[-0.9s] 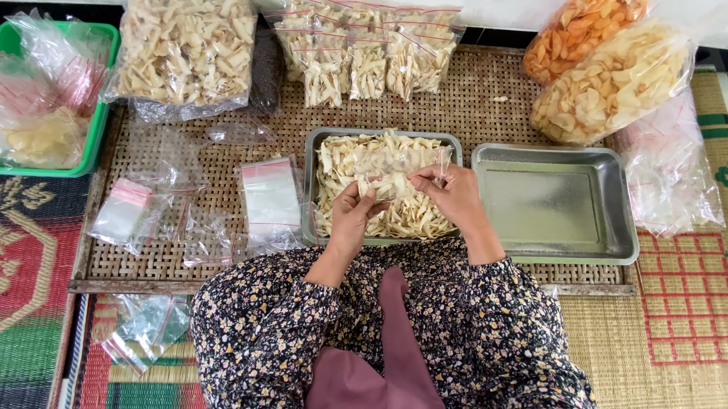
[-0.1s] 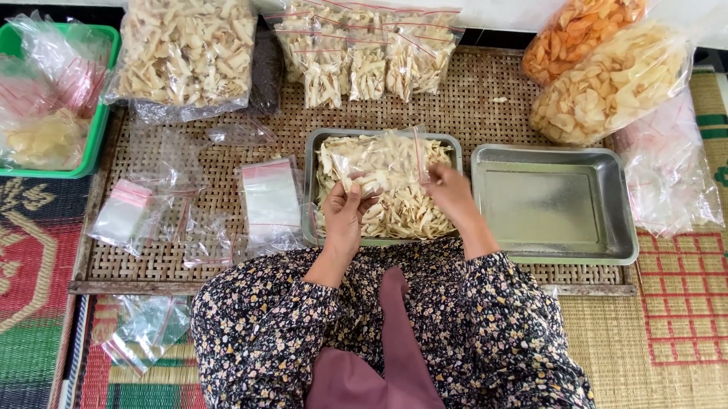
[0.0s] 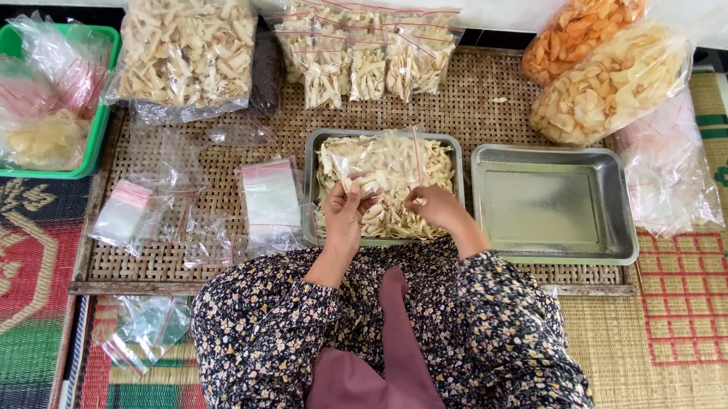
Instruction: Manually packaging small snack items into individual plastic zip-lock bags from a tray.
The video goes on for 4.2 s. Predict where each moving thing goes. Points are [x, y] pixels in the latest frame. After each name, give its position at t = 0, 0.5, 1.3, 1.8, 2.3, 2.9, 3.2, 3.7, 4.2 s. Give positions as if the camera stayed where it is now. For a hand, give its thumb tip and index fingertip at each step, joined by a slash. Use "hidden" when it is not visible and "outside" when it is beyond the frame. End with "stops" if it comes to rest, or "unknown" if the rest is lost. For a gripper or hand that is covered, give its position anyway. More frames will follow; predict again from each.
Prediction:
right hand: [409, 207]/[406, 205] [411, 200]/[409, 198] [422, 185]/[425, 186] [437, 157]/[438, 154] [447, 154]/[444, 150] [428, 166]/[428, 162] [416, 162]/[411, 176] [422, 163]/[417, 158] [397, 227]/[397, 208]

